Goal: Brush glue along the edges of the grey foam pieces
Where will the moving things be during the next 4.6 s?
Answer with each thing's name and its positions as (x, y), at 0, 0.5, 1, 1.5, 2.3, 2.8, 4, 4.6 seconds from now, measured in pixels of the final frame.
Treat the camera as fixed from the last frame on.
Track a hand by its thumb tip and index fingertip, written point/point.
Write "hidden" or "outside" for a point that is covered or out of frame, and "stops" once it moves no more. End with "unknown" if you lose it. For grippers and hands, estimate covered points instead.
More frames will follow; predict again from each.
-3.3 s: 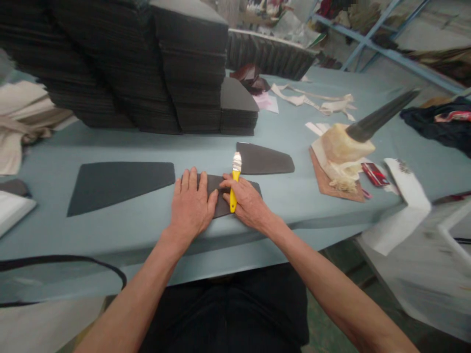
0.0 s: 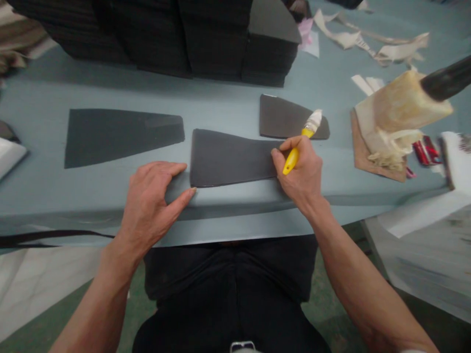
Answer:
left hand: (194, 190)/(191, 170) (186, 187)/(189, 167) (180, 181)/(187, 168) stops

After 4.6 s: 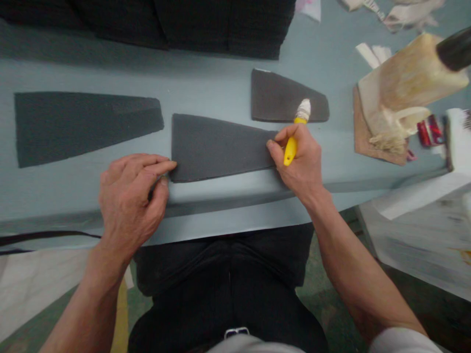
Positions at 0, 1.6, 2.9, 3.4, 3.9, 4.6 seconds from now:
yellow-handled glue brush: (297, 131) (300, 130) (343, 128) (367, 112) (398, 44) outside
dark tapered fabric piece: (220, 148) (219, 148) (209, 150) stops
right hand: (271, 144)/(277, 143) (272, 144)/(279, 142) (309, 140)/(310, 140) (353, 109)/(341, 102) outside/(370, 51) outside/(292, 22)

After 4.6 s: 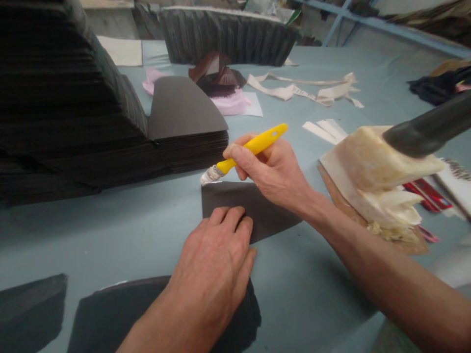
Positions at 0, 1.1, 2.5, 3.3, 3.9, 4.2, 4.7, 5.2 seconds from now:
yellow-handled glue brush: (244, 154) (243, 162) (315, 176) (366, 178) (283, 173) (353, 211) (297, 285) (269, 268)
left hand: (247, 244)/(251, 224) (249, 246)/(249, 229) (252, 243)/(248, 221) (252, 240)/(248, 219) (245, 233)/(248, 225) (231, 217)/(245, 210) (231, 214)/(248, 210) (233, 218)/(250, 216)
right hand: (221, 145)/(227, 165) (212, 167)/(226, 173) (293, 182)/(289, 183) (338, 180)/(330, 184) (263, 178)/(260, 179) (330, 205)/(315, 209) (262, 292)/(262, 281) (231, 289)/(241, 262)

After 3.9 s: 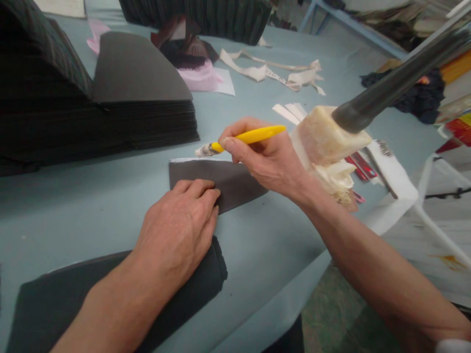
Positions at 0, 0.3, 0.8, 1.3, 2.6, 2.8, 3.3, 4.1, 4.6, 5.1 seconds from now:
yellow-handled glue brush: (240, 140) (292, 168) (241, 226) (223, 221) (266, 206) (276, 197) (293, 182) (308, 164) (342, 153) (352, 194)
left hand: (213, 205)/(218, 200) (198, 190)/(215, 186) (198, 187)/(216, 186) (199, 190)/(218, 190) (199, 183)/(215, 183) (200, 184)/(214, 184) (199, 181)/(213, 182) (199, 183)/(213, 180) (201, 182)/(213, 178) (219, 222)/(216, 189)
right hand: (217, 141)/(222, 150) (274, 162)/(267, 173) (209, 233)/(217, 234) (184, 239)/(202, 225) (236, 217)/(247, 209) (249, 205)/(257, 203) (269, 183)/(277, 191) (283, 158)/(305, 180) (312, 144)/(326, 171) (342, 180)/(322, 191)

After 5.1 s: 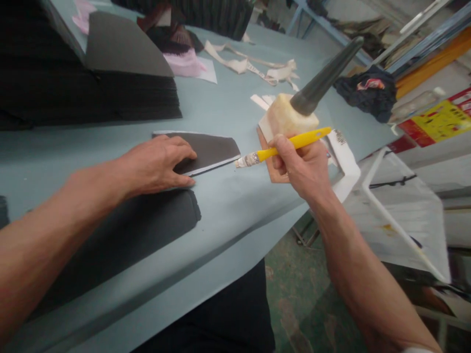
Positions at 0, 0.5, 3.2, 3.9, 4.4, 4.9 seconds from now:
yellow-handled glue brush: (283, 147) (297, 168) (291, 177) (318, 180) (317, 196) (291, 190)
grey tapered foam piece: (201, 152) (202, 151) hidden (188, 130) (195, 104) (110, 140)
left hand: (195, 181)/(195, 160) (187, 175)/(194, 159) unknown
right hand: (272, 133)/(269, 150) (289, 154)/(282, 169) (285, 164)/(276, 176) (316, 167)/(307, 178) (322, 189)/(294, 187) (253, 198)/(258, 196)

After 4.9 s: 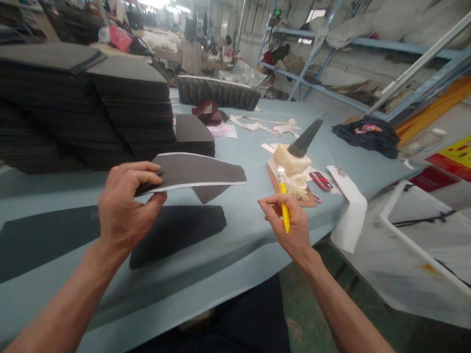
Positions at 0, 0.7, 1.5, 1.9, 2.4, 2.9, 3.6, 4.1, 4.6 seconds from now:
yellow-handled glue brush: (284, 199) (264, 217) (268, 221) (301, 220) (276, 209) (238, 203) stops
grey tapered foam piece: (194, 172) (167, 225) (168, 242) (180, 252) (165, 223) (171, 222) (181, 223) stops
left hand: (158, 186)/(158, 186) (119, 268)/(119, 251) (115, 269)/(108, 278) (127, 273)/(102, 262) (120, 246)/(110, 249) (128, 235)/(127, 235) (141, 237)/(147, 229) (143, 233)/(148, 226) (144, 237)/(151, 229)
right hand: (261, 204)/(265, 204) (233, 236)/(238, 247) (230, 242)/(233, 262) (238, 237)/(258, 259) (237, 222)/(254, 229) (219, 211)/(229, 213) (217, 212)/(228, 210) (221, 214)/(228, 209) (223, 213)/(229, 209)

